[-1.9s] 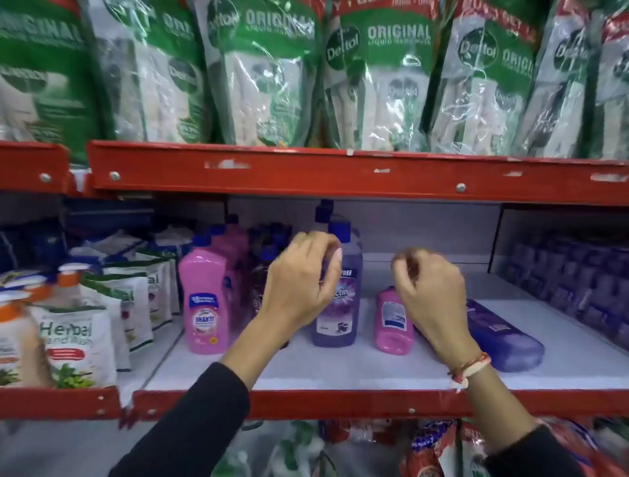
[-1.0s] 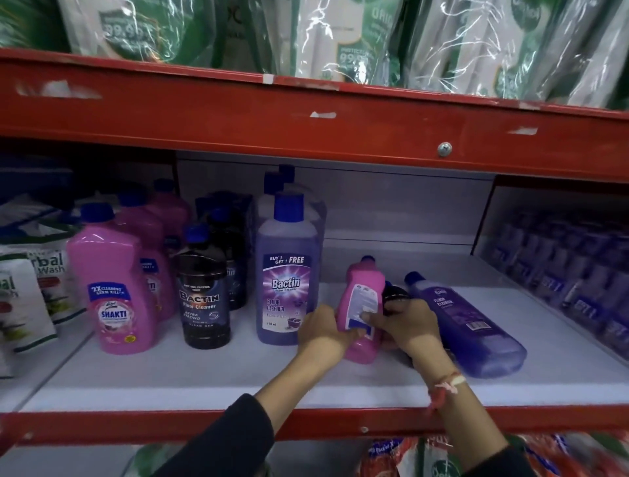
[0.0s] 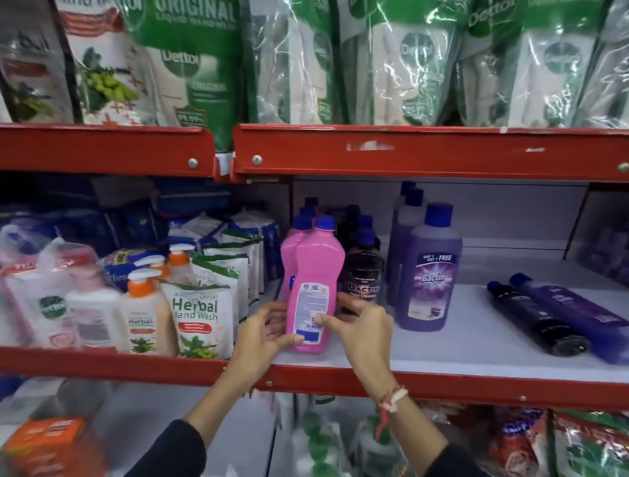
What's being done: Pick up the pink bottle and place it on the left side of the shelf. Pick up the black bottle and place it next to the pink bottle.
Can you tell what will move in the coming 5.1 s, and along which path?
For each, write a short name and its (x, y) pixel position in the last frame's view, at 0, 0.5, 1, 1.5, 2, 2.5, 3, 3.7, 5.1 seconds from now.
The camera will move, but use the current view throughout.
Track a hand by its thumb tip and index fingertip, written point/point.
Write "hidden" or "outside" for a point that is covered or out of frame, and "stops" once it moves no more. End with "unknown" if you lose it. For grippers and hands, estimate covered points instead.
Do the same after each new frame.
pink Shakti bottle: (314, 288) (298, 294) (293, 295) stops
black Bactin bottle: (539, 320) (539, 320) (539, 320) (539, 320) (539, 320) (546, 327) (524, 296) (367, 300) (364, 302)
left hand: (303, 342)/(290, 311) (307, 348)/(282, 325) (291, 343)/(272, 312) (297, 328)/(275, 304) (499, 326)/(497, 322) (545, 320)/(529, 317) (512, 319)/(497, 288) (374, 328)/(353, 305) (523, 305)/(524, 305)
right hand: (316, 321)/(329, 298) (290, 328)/(301, 303) (293, 320)/(304, 298) (318, 321)/(326, 293) (550, 302)/(547, 299) (541, 310)/(548, 319) (526, 313)/(523, 283) (375, 314)/(379, 285) (586, 291)/(581, 294)

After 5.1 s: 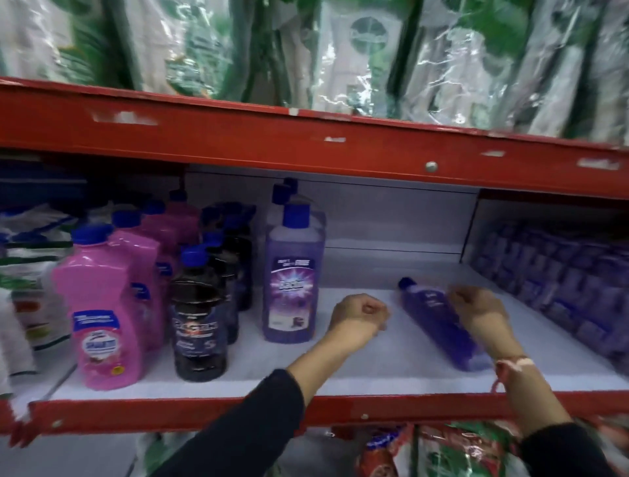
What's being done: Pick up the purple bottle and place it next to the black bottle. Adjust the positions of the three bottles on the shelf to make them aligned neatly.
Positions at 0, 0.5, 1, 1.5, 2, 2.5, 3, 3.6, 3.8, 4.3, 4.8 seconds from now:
pink Shakti bottle: (98, 310) (98, 310) (98, 310) (98, 310) (98, 310) (98, 310) (98, 310) (112, 307) (102, 314) (85, 322) (82, 322)
purple Bactin bottle: (447, 325) (454, 324) (397, 296) (298, 298) (296, 303) stops
left hand: (385, 313)/(388, 313) (457, 323)/(440, 315) (394, 331)/(372, 285) (293, 342)/(264, 289) (280, 319)/(276, 319) (291, 343)/(260, 310) (256, 362)/(243, 330) (61, 356)/(74, 322) (41, 369)/(59, 329) (24, 386)/(45, 337) (169, 362)/(156, 318)
right hand: (449, 297)/(448, 300) (454, 310)/(459, 322) (414, 314)/(420, 289) (314, 318)/(324, 290) (275, 373)/(314, 299) (298, 357)/(302, 313) (302, 357)/(318, 328) (111, 356)/(129, 331) (111, 366)/(131, 330) (88, 380)/(102, 341) (208, 354)/(226, 333)

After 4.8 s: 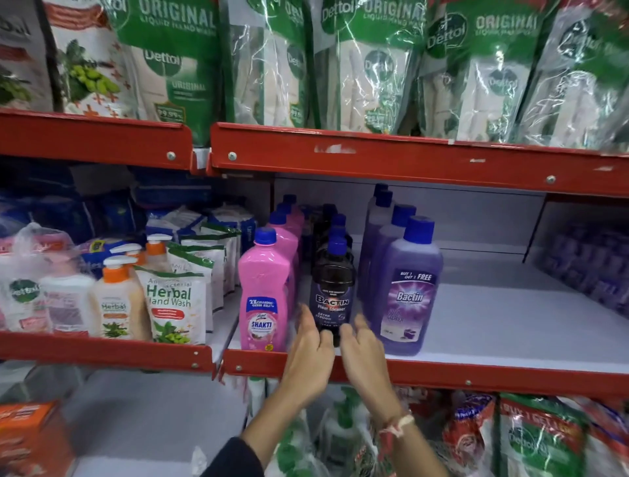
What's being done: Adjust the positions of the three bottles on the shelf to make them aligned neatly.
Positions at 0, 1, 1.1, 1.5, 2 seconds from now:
black Bactin bottle: (332, 292) (331, 305) stops
left hand: (324, 326)/(304, 294) (380, 356)/(382, 322) (397, 344)/(381, 300) (391, 335)/(375, 292) (398, 345)/(379, 297)
right hand: (347, 323)/(350, 309) (424, 336)/(416, 320) (434, 330)/(440, 309) (429, 330)/(428, 302) (440, 338)/(439, 306)

